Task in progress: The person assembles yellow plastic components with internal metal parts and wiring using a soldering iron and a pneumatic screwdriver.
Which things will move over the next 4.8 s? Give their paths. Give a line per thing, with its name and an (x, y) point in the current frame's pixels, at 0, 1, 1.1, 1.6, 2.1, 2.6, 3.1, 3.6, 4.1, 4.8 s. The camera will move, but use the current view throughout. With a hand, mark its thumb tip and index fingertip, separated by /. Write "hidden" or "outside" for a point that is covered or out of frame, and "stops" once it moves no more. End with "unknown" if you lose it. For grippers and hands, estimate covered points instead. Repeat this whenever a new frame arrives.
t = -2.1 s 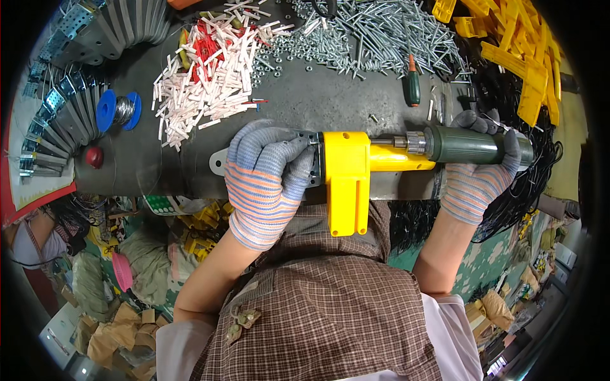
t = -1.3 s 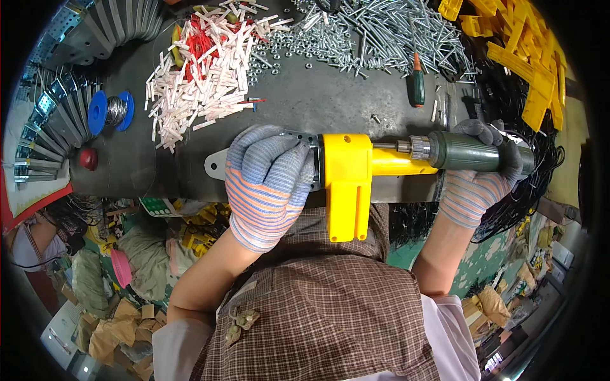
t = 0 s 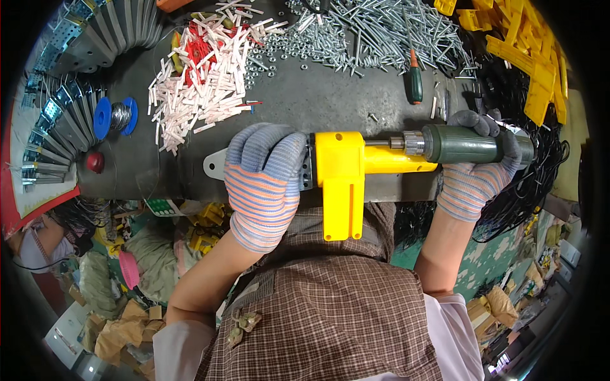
dark green power screwdriver: (465, 145) (466, 177) (462, 176) (461, 177) (461, 173) (459, 170) (460, 165) (459, 164) (459, 165) (460, 170)
left hand: (292, 162)/(300, 138) (298, 182)/(294, 164) (301, 181)/(296, 165) (287, 76)/(290, 61) (293, 61)/(290, 53) (288, 69)/(294, 59) (296, 61)/(296, 57) (286, 68)/(287, 60) (290, 181)/(278, 177) (295, 186)/(287, 178)
right hand: (510, 138)/(500, 131) (513, 172)/(498, 139) (507, 166)/(493, 142) (506, 164)/(493, 147) (505, 157)/(493, 153) (504, 152)/(492, 148) (503, 148)/(487, 144) (503, 147)/(487, 144) (509, 151)/(494, 142) (511, 164)/(498, 157)

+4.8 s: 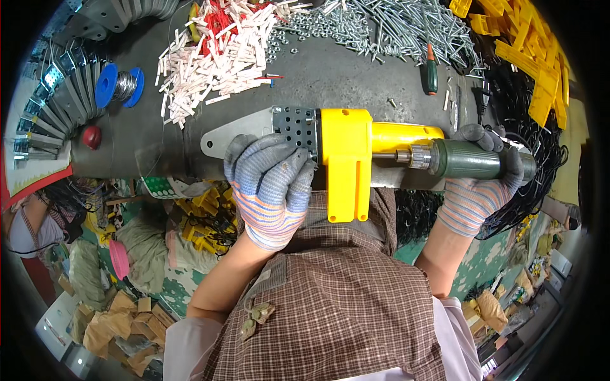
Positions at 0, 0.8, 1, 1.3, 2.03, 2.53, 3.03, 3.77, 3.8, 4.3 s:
dark green power screwdriver: (471, 160) (495, 162) (512, 147) (500, 111) (512, 142) hidden hidden hidden hidden hidden
assembled yellow welding tool with metal plate and cord: (346, 146) (344, 146) (339, 144) (256, 162) (233, 178) (242, 141) (258, 154) (240, 161) stops
sheet of green round stickers: (160, 188) (160, 188) (160, 188) (160, 188) (160, 188) (160, 188) (160, 188) (160, 188) (160, 188) (174, 197)
left hand: (310, 166)/(304, 156) (293, 169)/(291, 128) (297, 169)/(319, 106) (231, 182)/(217, 127) (238, 213)/(178, 140) (234, 180)/(251, 153) (267, 194)/(253, 161) (166, 213)/(163, 198) (166, 214)/(163, 197) (180, 195)/(183, 180)
right hand: (518, 158)/(505, 152) (540, 143)/(524, 121) (519, 131)/(513, 115) (483, 126)/(507, 105) (452, 87)/(459, 64) outside outside outside outside unknown

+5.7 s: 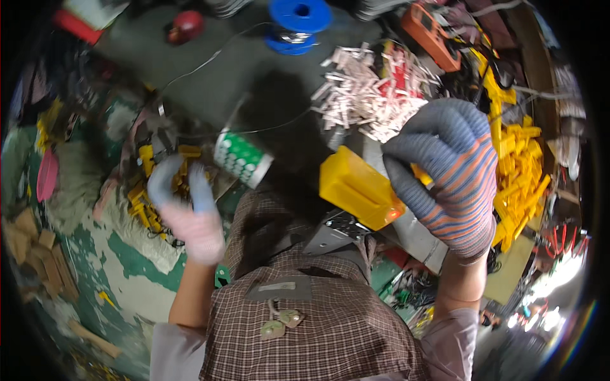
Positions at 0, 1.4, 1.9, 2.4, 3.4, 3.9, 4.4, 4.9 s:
assembled yellow welding tool with metal plate and cord: (367, 195) hidden (179, 220) (171, 172) hidden hidden hidden hidden
grey metal heating plate with white wires: hidden hidden hidden hidden (392, 210) (376, 198) (396, 213) (387, 213)
black gasket ring: hidden hidden hidden hidden (422, 219) (421, 215) (399, 222) hidden
right hand: (391, 168)/(396, 150) (463, 113)/(468, 103) (486, 108)/(488, 100) (481, 162)/(483, 152) (424, 230)/(432, 223) (421, 234)/(426, 223) (397, 232)/(407, 218) (394, 230)/(400, 216)

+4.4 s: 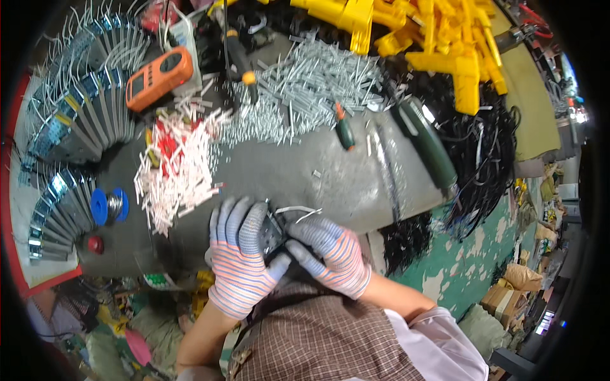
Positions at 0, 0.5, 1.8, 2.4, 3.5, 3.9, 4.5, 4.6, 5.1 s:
grey metal heating plate with white wires: (267, 236) (280, 231) (274, 236) (269, 234) (273, 233) (275, 233) (279, 232) (279, 231) (268, 230)
yellow plastic housing half: hidden hidden hidden hidden hidden (459, 10) (461, 29) (479, 26) (247, 185)
yellow plastic housing half: hidden hidden (447, 39) outside outside outside outside outside hidden
left hand: (287, 246)/(265, 210) (296, 242)/(274, 196) (293, 247)/(272, 205) (287, 245)/(268, 204) (287, 246)/(270, 202) (292, 247)/(270, 205) (302, 246)/(275, 201) (297, 249)/(272, 203) (234, 240)/(222, 194)
right hand: (290, 247)/(290, 225) (296, 242)/(295, 222) (451, 44)/(455, 40) (463, 0)/outside (452, 45)/(449, 39) (454, 27)/(453, 24) (462, 19)/(458, 17) (492, 15)/(485, 10) (316, 161)/(304, 156)

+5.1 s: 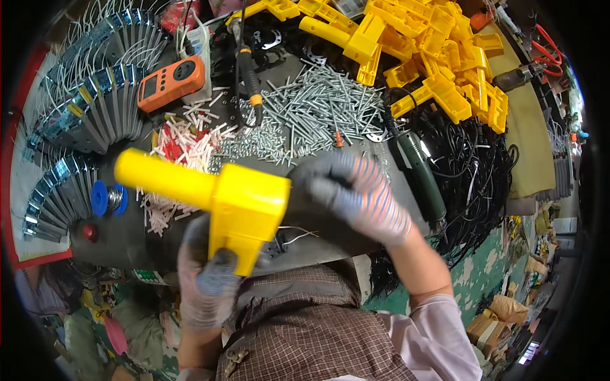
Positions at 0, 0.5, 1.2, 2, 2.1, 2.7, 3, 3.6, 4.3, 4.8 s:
dark green power screwdriver: (421, 178) (421, 178) (421, 178) (421, 178) (421, 178) (421, 178) (421, 178) (421, 178) (421, 178) (417, 163)
yellow plastic housing half: (243, 202) (225, 194) (275, 205) (178, 213) (179, 211) (249, 217) (253, 218) (320, 215) (298, 218) (292, 217)
long silver screw: hidden hidden hidden hidden hidden (270, 213) (272, 209) (294, 225) hidden hidden
left hand: (225, 251)/(219, 207) (223, 239)/(199, 209) (259, 245)/(236, 218) (185, 247)/(158, 232) (185, 245)/(160, 232) (253, 247)/(223, 224) (262, 245)/(231, 217) (300, 269)/(267, 209) (297, 257)/(272, 211) (287, 252)/(272, 212)
right hand: (309, 188)/(299, 181) (307, 142)/(301, 142) (316, 213)/(321, 202) (212, 147)/(210, 139) (220, 146)/(216, 137) (268, 226)/(269, 210) (275, 240)/(290, 202) (339, 236)/(338, 206) (304, 246)/(318, 199) (433, 183)/(438, 161)

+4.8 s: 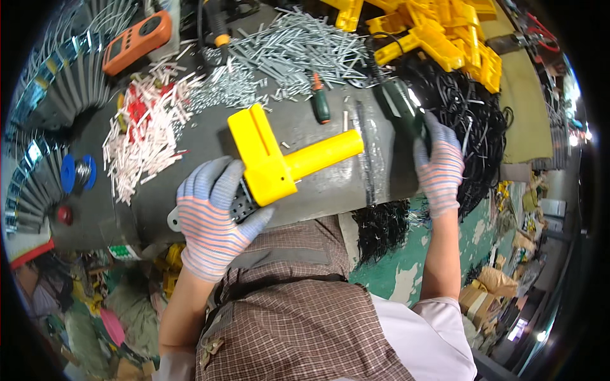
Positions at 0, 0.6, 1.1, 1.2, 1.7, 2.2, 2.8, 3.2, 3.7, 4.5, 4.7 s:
dark green power screwdriver: (406, 114) (442, 165) (404, 146) (402, 145) (399, 142) (395, 128) (407, 127) (403, 123) (396, 137) (390, 153) (390, 153)
grey metal heating plate with white wires: (240, 205) (237, 202) (234, 205) (234, 205) (236, 206) (241, 202) (243, 202) (243, 202) (245, 201) (216, 198) (216, 198)
left hand: (264, 211)/(243, 164) (267, 212)/(241, 164) (267, 212)/(242, 165) (265, 211)/(242, 165) (266, 216)/(241, 165) (271, 211)/(244, 162) (275, 214)/(244, 163) (270, 211)/(243, 162) (276, 216)/(242, 162) (194, 139)/(191, 123) (190, 131)/(191, 121)
right hand: (425, 137)/(429, 113) (501, 146)/(470, 103) (460, 120)/(429, 97) (458, 118)/(430, 100) (450, 113)/(432, 109) (457, 97)/(419, 64) (472, 98)/(429, 59) (469, 93)/(426, 53) (453, 104)/(419, 77) (448, 130)/(419, 101) (448, 131)/(418, 100)

